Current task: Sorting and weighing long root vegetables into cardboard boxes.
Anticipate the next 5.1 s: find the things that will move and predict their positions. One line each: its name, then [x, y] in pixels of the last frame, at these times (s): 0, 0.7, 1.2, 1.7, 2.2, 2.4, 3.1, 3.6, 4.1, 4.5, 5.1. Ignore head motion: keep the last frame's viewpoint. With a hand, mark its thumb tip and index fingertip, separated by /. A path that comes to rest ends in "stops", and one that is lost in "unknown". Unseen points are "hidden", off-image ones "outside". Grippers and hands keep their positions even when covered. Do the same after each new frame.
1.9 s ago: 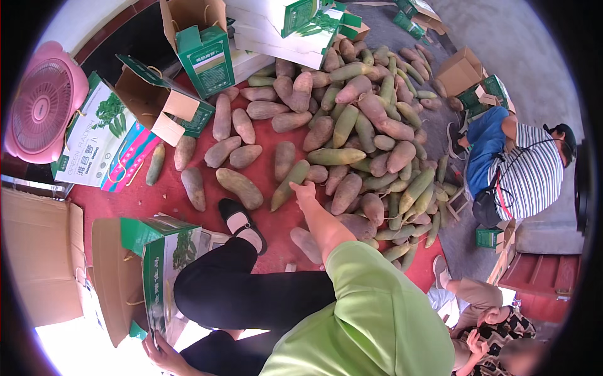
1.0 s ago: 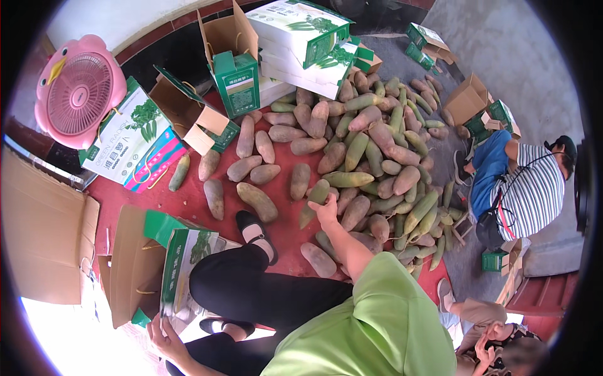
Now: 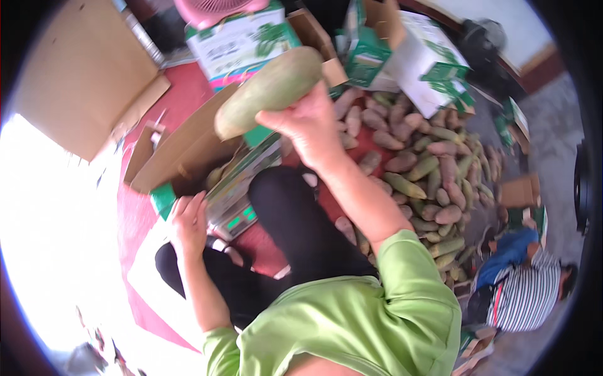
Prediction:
green radish: [269, 91] [217, 161] stops
long green radish: [404, 185] [404, 185] [404, 185] [404, 185] [404, 185] [401, 184] [394, 180] [383, 149] [260, 110] hidden hidden
green and white cardboard box: [207, 164] [210, 163] [226, 162] [227, 165] [221, 167] [218, 170] [217, 160] [210, 164] [207, 168] [207, 174] [212, 176]
left hand: [203, 203]/[202, 195] [196, 206]/[196, 198] [190, 202]/[193, 194] [185, 200]/[186, 192] [168, 206]/[169, 198] [168, 209]/[169, 201] [189, 214]/[189, 208] [200, 213]/[195, 206] [199, 209]/[195, 203] [196, 205]/[193, 201] [197, 200]/[194, 195]
right hand: [261, 118]/[282, 62] [226, 150]/[223, 134] [344, 193]/[345, 186] [380, 205]/[381, 202] [406, 203]/[419, 199] [410, 196]/[423, 199] [399, 183]/[411, 179] [395, 153]/[407, 140] [292, 108]/[300, 74] [293, 116]/[293, 103] [357, 198]/[356, 192]

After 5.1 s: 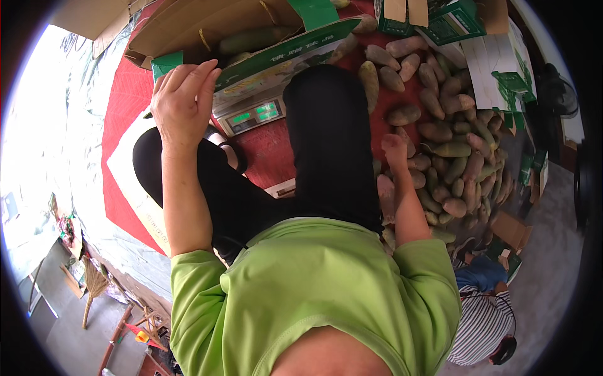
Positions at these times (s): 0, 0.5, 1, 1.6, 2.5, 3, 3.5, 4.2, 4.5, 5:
short pink radish: [406, 143] [406, 143] [406, 143] [401, 140] [386, 143] [433, 37] [206, 66] stops
left hand: [216, 72]/[214, 64] [215, 71]/[216, 61] [197, 75]/[201, 67] [194, 85]/[191, 78] [239, 99]/[217, 85] [237, 98]/[220, 81] [232, 93]/[221, 79] [266, 247]/[293, 226] outside unknown
right hand: [383, 141]/[385, 135] [378, 157]/[380, 153] [367, 165]/[368, 162] [396, 151]/[411, 137] [382, 153]/[395, 141] [425, 44]/[441, 26] outside [350, 176]/[349, 173] stops

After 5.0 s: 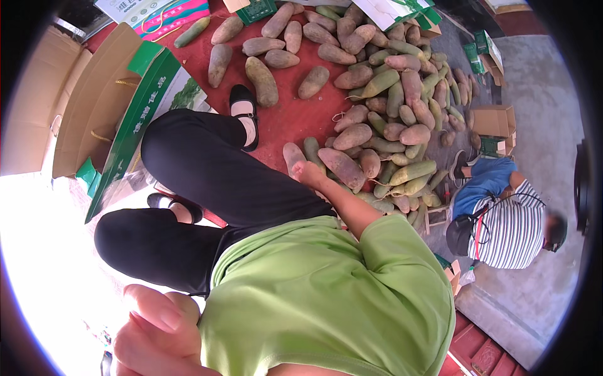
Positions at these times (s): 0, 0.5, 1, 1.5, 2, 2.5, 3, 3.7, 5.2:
green radish with a root tail: [380, 83] [380, 83] [380, 83] [380, 83] [380, 83] [378, 87] [362, 93] [78, 109] [131, 101]
right hand: [297, 170]/[293, 170] [296, 168]/[296, 164] [322, 117]/[322, 115] [345, 96]/[345, 97] [351, 101]/[348, 103] [366, 108]/[363, 107] [389, 76]/[384, 74] [82, 43]/[81, 52] [264, 70]/[263, 66]

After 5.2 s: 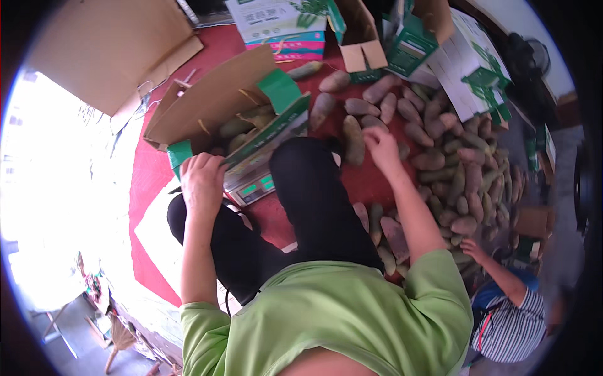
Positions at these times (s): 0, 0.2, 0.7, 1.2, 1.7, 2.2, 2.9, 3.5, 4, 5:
green and white cardboard box: [236, 122] [230, 123] [240, 117] [151, 202] [185, 308] [219, 314] hidden hidden hidden hidden
green and white cardboard box: [415, 38] [415, 38] [415, 38] [415, 38] [415, 38] [415, 38] [415, 38] [415, 38] [421, 28] [476, 128]
left hand: [224, 167]/[221, 161] [225, 167]/[222, 162] [220, 168]/[219, 166] [150, 260]/[148, 258] [185, 337]/[179, 335] [174, 323]/[172, 318] [190, 243]/[188, 237] [258, 159]/[261, 150] [250, 158]/[253, 150] [248, 165]/[252, 158]
right hand: [367, 136]/[366, 132] [314, 69]/[312, 56] [248, 54]/[251, 50] [129, 153]/[130, 147] [174, 285]/[173, 279] [164, 289]/[166, 282] [382, 142]/[379, 144] [425, 88]/[421, 89] [436, 36]/[444, 43] [528, 137]/[526, 135]

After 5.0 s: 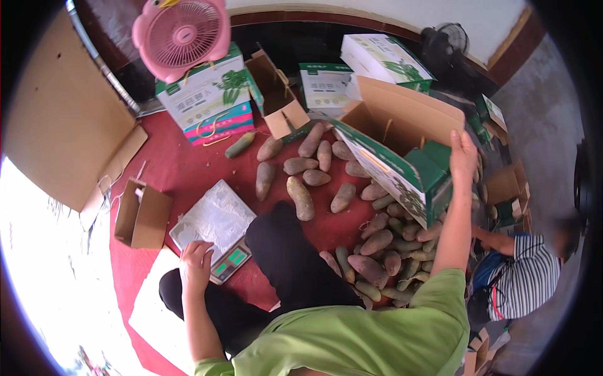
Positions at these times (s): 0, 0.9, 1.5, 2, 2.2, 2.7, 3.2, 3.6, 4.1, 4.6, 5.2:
green and white cardboard box: [400, 150] [235, 134] [193, 213] [195, 210] [198, 214] [188, 214] [198, 210] [197, 208] [197, 214] [201, 219] [195, 213]
dark green radish: [345, 264] [345, 264] [345, 264] [345, 264] [345, 264] [345, 264] [345, 264] [336, 259] [336, 258] [289, 186] [182, 253]
left hand: [210, 253]/[211, 246] [166, 261]/[138, 242] [153, 274]/[150, 272] [167, 265]/[165, 253] [172, 263]/[171, 252] [166, 265]/[166, 258] [173, 265]/[173, 257] [174, 265]/[175, 255] [179, 273]/[181, 259] [187, 272]/[187, 260] [190, 270]/[188, 262]
right hand: [454, 132]/[453, 130] [322, 80]/[314, 81] [214, 156]/[210, 153] [320, 178]/[316, 178] [358, 222]/[357, 220] [353, 283]/[355, 283] [343, 285]/[347, 282] [327, 278]/[329, 278] [332, 264]/[336, 267] [309, 212]/[305, 191] [205, 249]/[199, 242]

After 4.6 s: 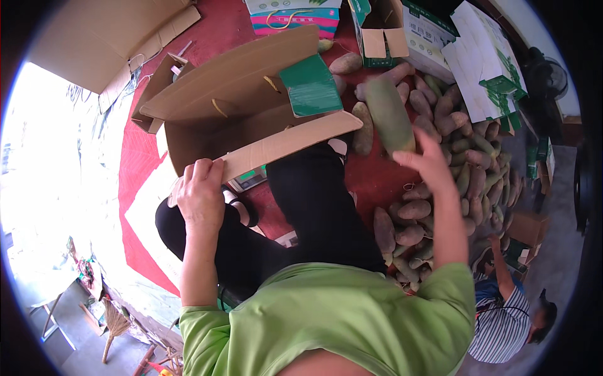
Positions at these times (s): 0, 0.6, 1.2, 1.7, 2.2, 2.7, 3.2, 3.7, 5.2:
dark green radish: [390, 115] [215, 152] hidden hidden hidden hidden hidden [251, 130] hidden
large purple radish: [394, 231] [394, 231] [394, 231] [377, 229] [385, 165] [399, 129] stops
left hand: [214, 178]/[219, 162] [219, 175]/[220, 165] [208, 168]/[212, 154] [200, 167]/[203, 156] [200, 164]/[203, 154] [200, 166]/[203, 156] [199, 171]/[203, 159] [211, 180]/[215, 162] [205, 168]/[210, 155]
right hand: [398, 154]/[397, 127] [242, 151]/[236, 140] [425, 168]/[423, 163] [390, 241]/[387, 239] [411, 210]/[406, 205] [384, 249]/[383, 245] [375, 245]/[376, 242] [403, 248]/[406, 236] [426, 225]/[426, 223]

